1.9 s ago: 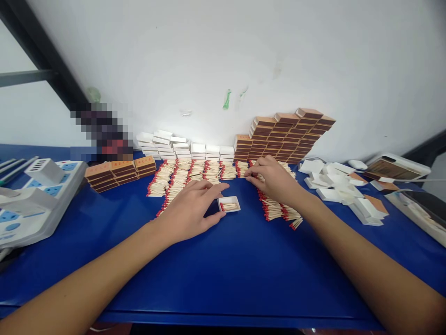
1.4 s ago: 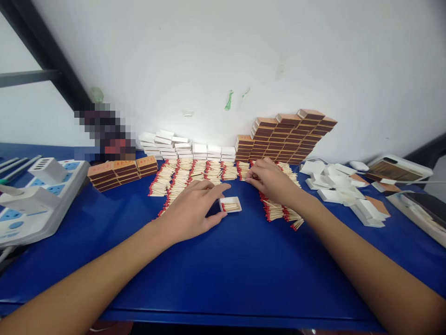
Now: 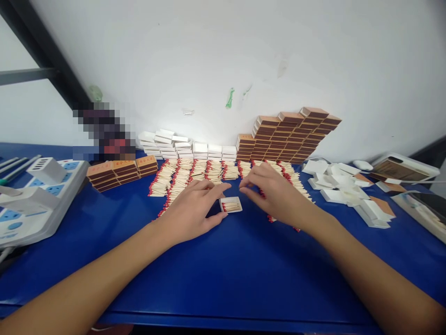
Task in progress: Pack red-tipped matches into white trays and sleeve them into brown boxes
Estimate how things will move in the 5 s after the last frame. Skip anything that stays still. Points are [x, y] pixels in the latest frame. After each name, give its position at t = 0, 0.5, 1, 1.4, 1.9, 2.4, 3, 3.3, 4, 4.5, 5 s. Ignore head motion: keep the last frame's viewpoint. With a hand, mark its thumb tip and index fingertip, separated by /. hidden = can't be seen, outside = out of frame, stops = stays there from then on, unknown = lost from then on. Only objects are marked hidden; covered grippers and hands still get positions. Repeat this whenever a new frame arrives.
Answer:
right hand: [243, 188]/[243, 193] [249, 178]/[249, 182] [240, 188]/[243, 193] [244, 182]/[243, 186] [250, 176]/[247, 178] [250, 175]/[248, 178] [249, 176]/[250, 180] [249, 176]/[251, 182] [248, 180]/[249, 185] [243, 188]/[241, 192] [250, 176]/[246, 177]

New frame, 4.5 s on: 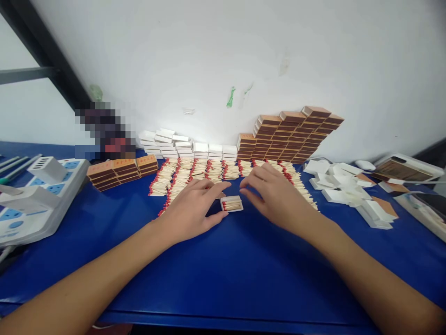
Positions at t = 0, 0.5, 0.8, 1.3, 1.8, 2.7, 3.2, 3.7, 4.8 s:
right hand: [243, 188]/[241, 192] [250, 175]/[247, 177] [248, 175]/[250, 181] [231, 199]/[232, 204] [237, 182]/[231, 181] [234, 181]/[231, 185] [233, 182]/[232, 186] [237, 184]/[240, 188] [236, 183]/[239, 187]

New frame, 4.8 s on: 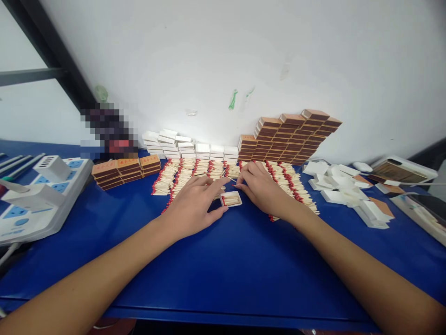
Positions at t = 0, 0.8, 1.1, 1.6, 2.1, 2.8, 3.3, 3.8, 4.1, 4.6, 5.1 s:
right hand: [238, 183]/[240, 187] [237, 181]/[234, 181] [236, 182]/[234, 181] [236, 182]/[236, 185] [243, 185]/[244, 190] [240, 196]/[240, 201] [238, 193]/[239, 200] [238, 182]/[233, 181] [237, 181]/[235, 182] [236, 181]/[238, 185] [236, 181]/[240, 184]

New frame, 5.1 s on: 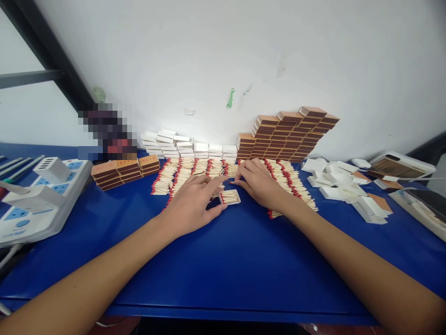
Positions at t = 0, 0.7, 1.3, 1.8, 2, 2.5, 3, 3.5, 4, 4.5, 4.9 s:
red-tipped match: hidden hidden hidden hidden hidden [235, 183] [238, 184] [242, 201] stops
red-tipped match: hidden hidden hidden hidden hidden hidden [235, 181] [239, 181] [240, 194] hidden hidden
right hand: [235, 179]/[239, 183] [236, 178]/[231, 178] [236, 178]/[231, 177] [235, 180]/[231, 179] [235, 179]/[234, 182] [239, 177]/[238, 180] [238, 177]/[240, 183] [245, 178]/[239, 179] [245, 189]/[247, 194] [244, 191]/[246, 196] [243, 195]/[244, 201]

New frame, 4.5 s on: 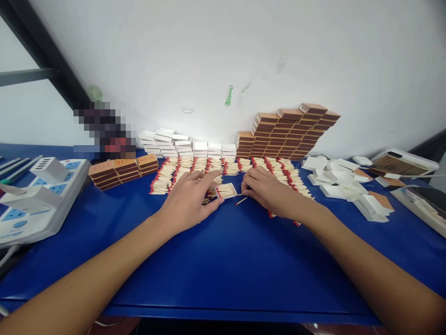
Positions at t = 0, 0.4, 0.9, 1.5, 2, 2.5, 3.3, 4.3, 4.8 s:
white matchbox tray: [226, 191] [226, 191] [226, 193] [232, 199] [231, 198] [230, 196] stops
left hand: [221, 198]/[223, 174] [221, 199]/[223, 175] [221, 199]/[223, 175] [227, 205]/[230, 180] [225, 205]/[229, 180] [224, 203]/[227, 177] stops
right hand: [243, 191]/[246, 196] [242, 194]/[243, 201] [242, 199]/[244, 204] [235, 191]/[235, 198] [240, 178]/[232, 177] [237, 178]/[230, 177] [235, 180]/[236, 183] [232, 190]/[233, 198] [237, 178]/[231, 178]

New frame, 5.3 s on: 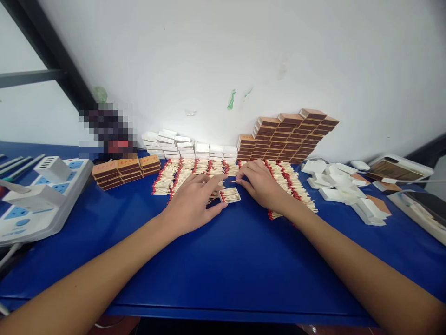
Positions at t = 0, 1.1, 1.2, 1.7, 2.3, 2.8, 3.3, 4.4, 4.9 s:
white matchbox tray: [230, 195] [231, 196] [232, 197] [234, 201] [234, 202] [237, 206] [237, 204] [228, 191] [227, 192]
left hand: [225, 202]/[229, 179] [226, 203]/[230, 178] [226, 203]/[230, 179] [228, 208]/[232, 183] [229, 209]/[233, 184] [231, 214]/[237, 189] [229, 212]/[237, 186] [221, 198]/[226, 178] [220, 199]/[226, 179]
right hand: [239, 179]/[240, 182] [240, 194]/[240, 198] [239, 194]/[239, 199] [238, 197]/[239, 200] [239, 201]/[238, 202] [240, 199]/[238, 201] [240, 200]/[234, 202] [274, 115]/[271, 112] [286, 127]/[283, 116]

